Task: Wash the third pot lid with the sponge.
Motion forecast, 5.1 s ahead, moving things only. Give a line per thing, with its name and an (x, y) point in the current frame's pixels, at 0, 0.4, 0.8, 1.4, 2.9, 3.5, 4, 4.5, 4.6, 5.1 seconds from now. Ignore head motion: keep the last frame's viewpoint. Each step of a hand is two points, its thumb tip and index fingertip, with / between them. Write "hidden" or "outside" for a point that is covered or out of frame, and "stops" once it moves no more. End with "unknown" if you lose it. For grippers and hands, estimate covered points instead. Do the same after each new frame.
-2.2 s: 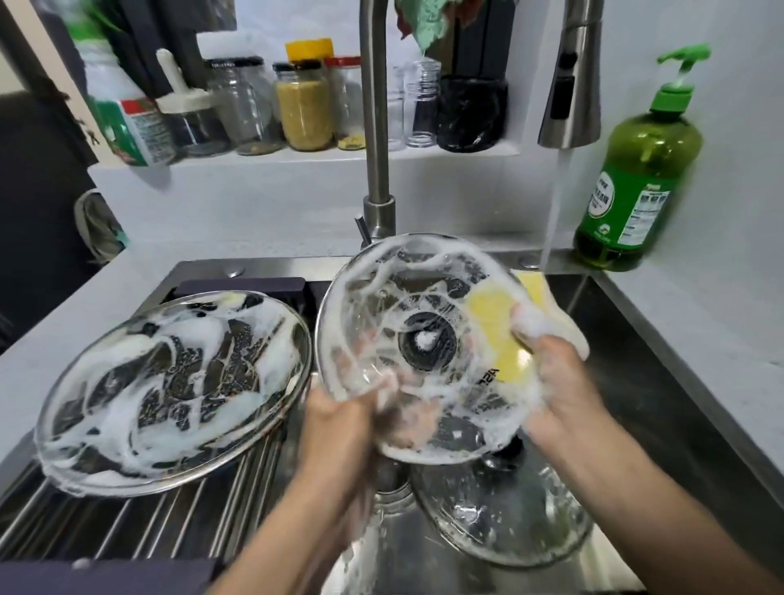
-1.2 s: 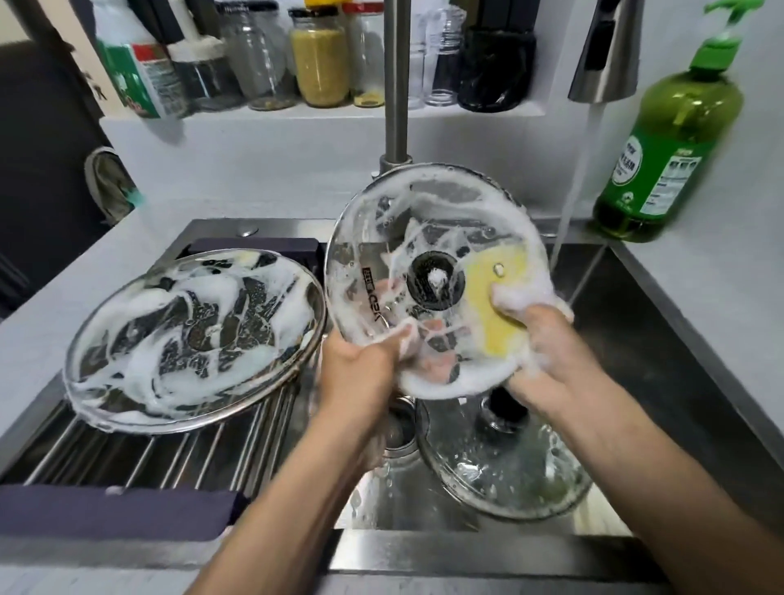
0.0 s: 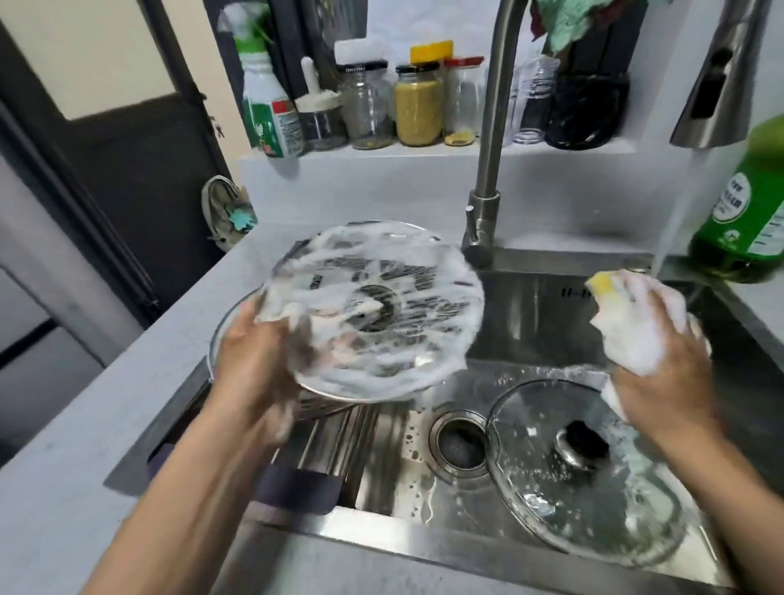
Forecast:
small glass pot lid: (374, 310) (319, 318) (311, 327) stops
glass pot lid with dark rim and black knob: (583, 469) (583, 469) (583, 469) (576, 466) (567, 382) (552, 368) (565, 329) (560, 320) (554, 322) (559, 337)
yellow and green sponge: (630, 319) (580, 351) (602, 355) (569, 423) (543, 309) (531, 310) (553, 381) (619, 368) (617, 370) (655, 332)
left hand: (313, 323)/(296, 285) (271, 348)/(258, 309) (430, 306)/(405, 241) (513, 351)/(515, 350) (513, 313)/(539, 313) (488, 325)/(512, 318) (476, 308)/(512, 305) (449, 309)/(474, 290) (452, 306)/(488, 290) (463, 306)/(490, 291)
right hand: (601, 346)/(618, 279) (565, 367)/(550, 332) (589, 373)/(580, 346) (571, 455)/(562, 414) (560, 322)/(548, 257) (509, 346)/(506, 283) (536, 432)/(510, 386) (594, 411)/(607, 366) (603, 406)/(610, 362) (642, 343)/(650, 317)

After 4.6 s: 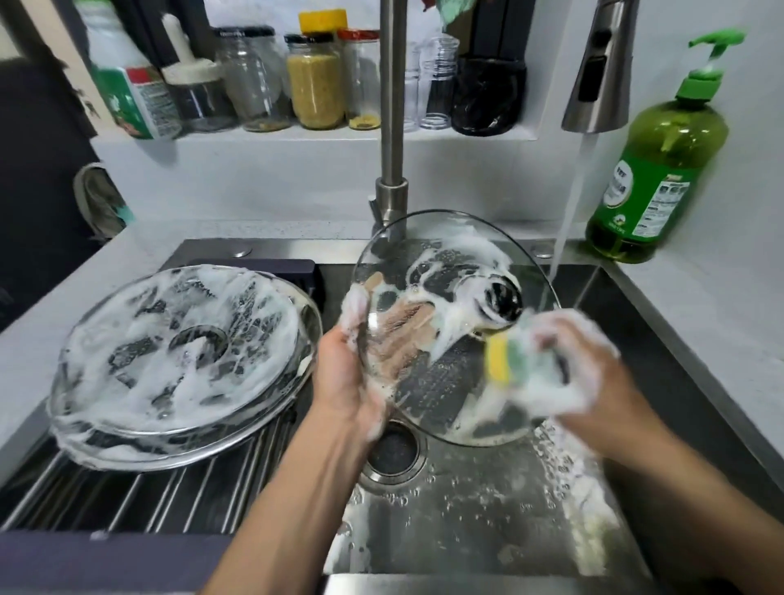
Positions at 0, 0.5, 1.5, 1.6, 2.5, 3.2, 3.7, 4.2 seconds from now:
glass pot lid with dark rim and black knob: (457, 326) (464, 341) (481, 394) (486, 378) (472, 326) (463, 374) (512, 349) (514, 374)
yellow and green sponge: (529, 362) (561, 319) (457, 319) (487, 299) (549, 303) (562, 348) (641, 350) (456, 381)
left hand: (358, 309)/(393, 290) (371, 308)/(398, 289) (422, 334)/(448, 333) (427, 331)/(452, 325) (380, 306)/(410, 301) (527, 419)/(529, 411) (411, 327)/(400, 310) (428, 414)/(442, 398)
right hand: (518, 399)/(522, 355) (550, 331)/(556, 305) (476, 339)/(489, 294) (485, 332)/(498, 287) (534, 319)/(550, 321) (551, 360)/(545, 365) (622, 422)/(615, 357) (468, 402)/(471, 335)

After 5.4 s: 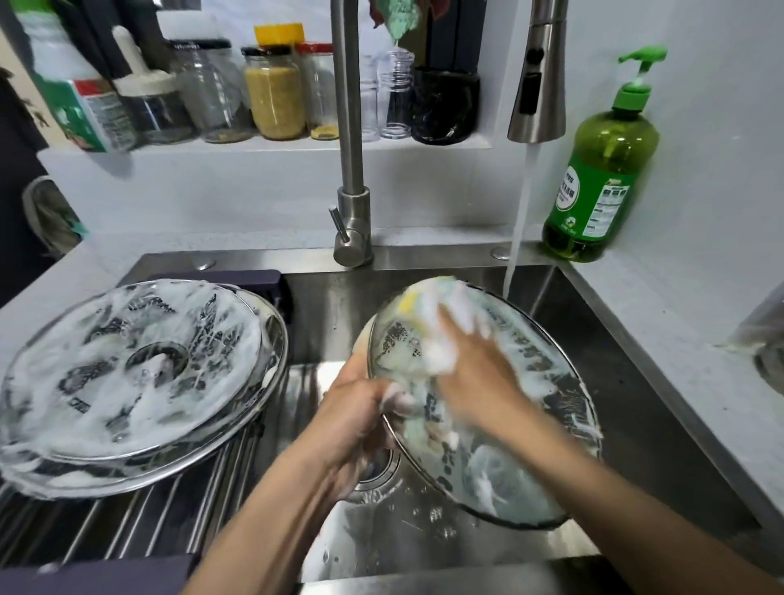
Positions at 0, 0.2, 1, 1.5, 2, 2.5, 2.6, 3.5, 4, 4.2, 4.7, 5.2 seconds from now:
glass pot lid with dark rim and black knob: (483, 402) (466, 387) (440, 359) (446, 362) (452, 375) (451, 387) (450, 383) (438, 384) (435, 393) (427, 378) (417, 368) (445, 381)
yellow and green sponge: (435, 317) (462, 297) (455, 338) (487, 338) (385, 388) (383, 332) (442, 290) (420, 419) (402, 401) (446, 322) (465, 382) (409, 386)
left hand: (401, 414)/(405, 328) (385, 404)/(382, 318) (369, 385)/(360, 323) (368, 362)/(356, 310) (355, 345)/(366, 334) (358, 349)/(362, 327) (357, 343)/(363, 324) (340, 335)/(360, 322) (329, 344)/(350, 332) (330, 336)/(350, 324) (325, 343)/(337, 321) (337, 337)/(353, 321)
right hand: (439, 362)/(431, 291) (454, 352)/(439, 283) (462, 385)/(438, 314) (486, 392)/(460, 322) (422, 428)/(375, 343) (414, 363)/(394, 292) (457, 318)/(446, 261) (433, 437)/(389, 374) (421, 442)/(387, 369) (462, 347)/(442, 292) (464, 422)/(428, 358) (433, 436)/(397, 368)

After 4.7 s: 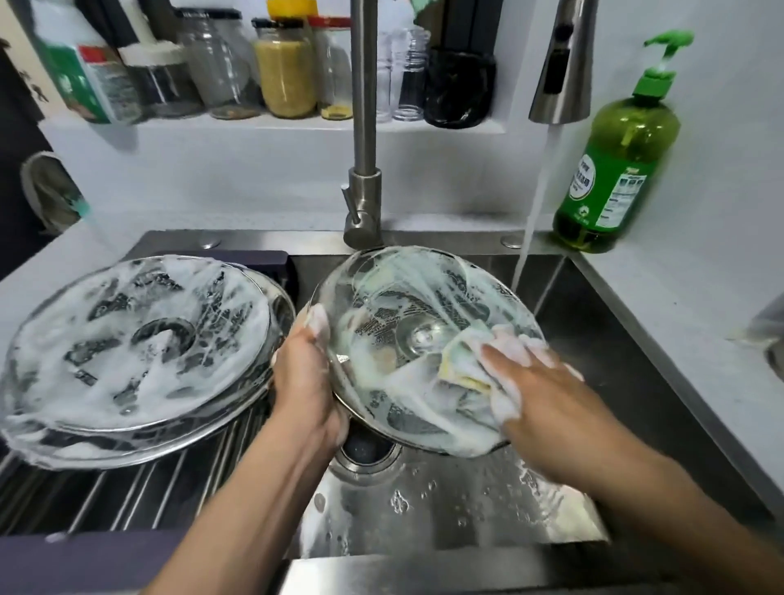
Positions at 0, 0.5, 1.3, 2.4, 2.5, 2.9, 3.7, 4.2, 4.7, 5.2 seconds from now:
glass pot lid with dark rim and black knob: (429, 351) (457, 365) (452, 365) (448, 348) (443, 344) (443, 345) (417, 393) (434, 367) (403, 323) (428, 363)
yellow and green sponge: (478, 366) (414, 368) (432, 271) (545, 327) (551, 305) (552, 318) (524, 301) (545, 315) (527, 266) (501, 331)
left hand: (336, 323)/(349, 302) (348, 318)/(365, 303) (352, 335)/(363, 306) (343, 329)/(352, 302) (337, 329)/(350, 305) (348, 327)/(346, 293) (312, 391)/(309, 345) (336, 345)/(347, 329) (362, 410)/(353, 404) (373, 439)/(372, 393)
right hand: (476, 406)/(441, 341) (444, 420)/(410, 350) (451, 313)/(422, 255) (561, 340)/(541, 318) (549, 328)/(548, 308) (542, 319)/(567, 302) (498, 314)/(490, 290) (523, 326)/(539, 312) (505, 273)/(505, 247) (471, 359)/(445, 316)

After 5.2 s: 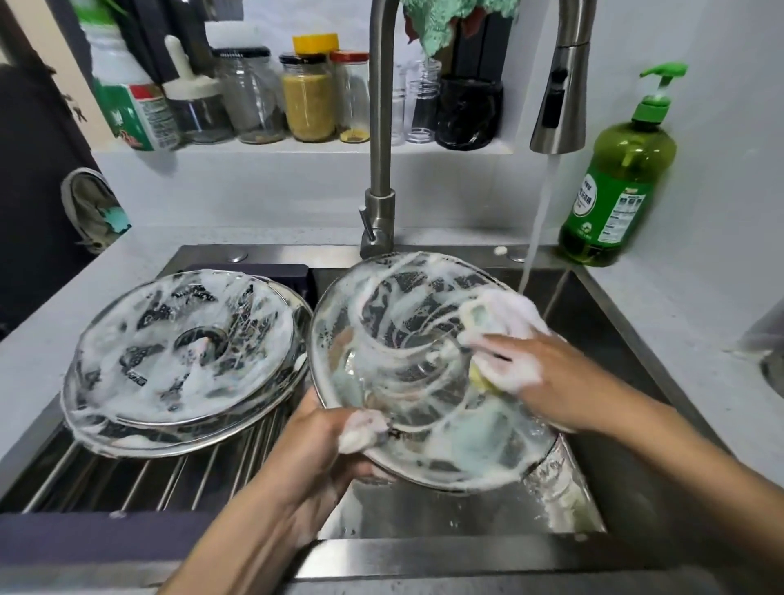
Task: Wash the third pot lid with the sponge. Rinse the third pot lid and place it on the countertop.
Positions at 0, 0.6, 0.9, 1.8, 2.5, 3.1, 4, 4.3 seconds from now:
glass pot lid with dark rim and black knob: (435, 371) (441, 408) (433, 402) (435, 398) (432, 398) (460, 383) (472, 366) (467, 367)
yellow and green sponge: (497, 343) (522, 374) (523, 353) (532, 369) (532, 369) hidden hidden hidden
steel faucet spout: (561, 96) (561, 96) (561, 96) (530, 107) (523, 107) stops
left hand: (386, 437)/(385, 398) (387, 430)/(393, 384) (382, 428)/(387, 383) (379, 418)/(382, 387) (378, 417)/(382, 382) (384, 407)/(401, 399) (523, 356)/(513, 313) (545, 356)/(538, 317)
right hand: (474, 367)/(451, 328) (534, 405)/(490, 356) (521, 365)/(506, 333) (561, 146)/(535, 158) (465, 297)/(452, 289) (527, 358)/(509, 347) (550, 351)/(542, 331) (545, 349)/(540, 329)

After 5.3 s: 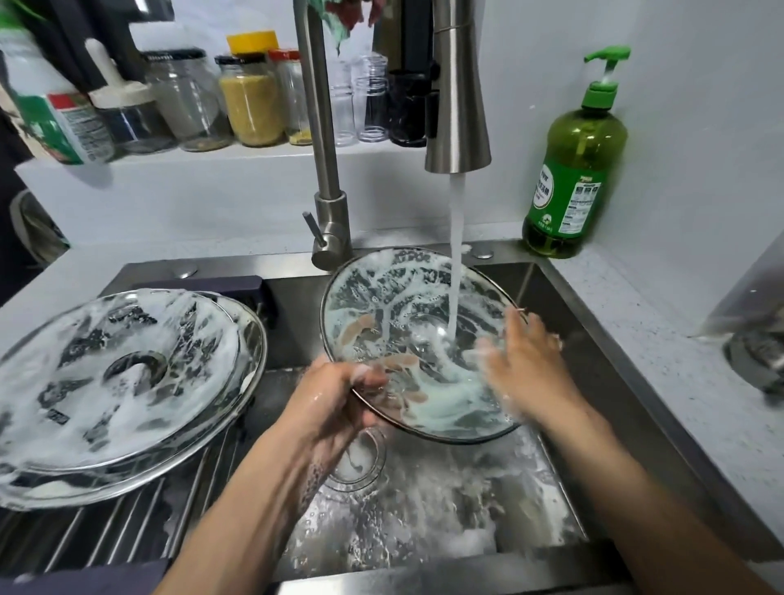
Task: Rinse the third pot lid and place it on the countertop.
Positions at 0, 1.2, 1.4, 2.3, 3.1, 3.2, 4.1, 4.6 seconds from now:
glass pot lid with dark rim and black knob: (426, 345) (435, 359) (438, 358) (432, 386) (423, 382) (424, 379) (407, 362) (351, 400)
left hand: (385, 384)/(402, 349) (390, 399)/(392, 352) (387, 398)/(389, 356) (461, 348)/(438, 303) (499, 349)/(487, 307) (495, 341)/(476, 296) (421, 402)/(437, 373) (337, 343)/(359, 352)
right hand: (486, 345)/(510, 306) (424, 327)/(439, 290) (420, 338)/(418, 302) (504, 359)/(491, 349) (498, 360)/(486, 356) (499, 360)/(486, 358) (459, 334)/(453, 335) (400, 356)/(399, 358)

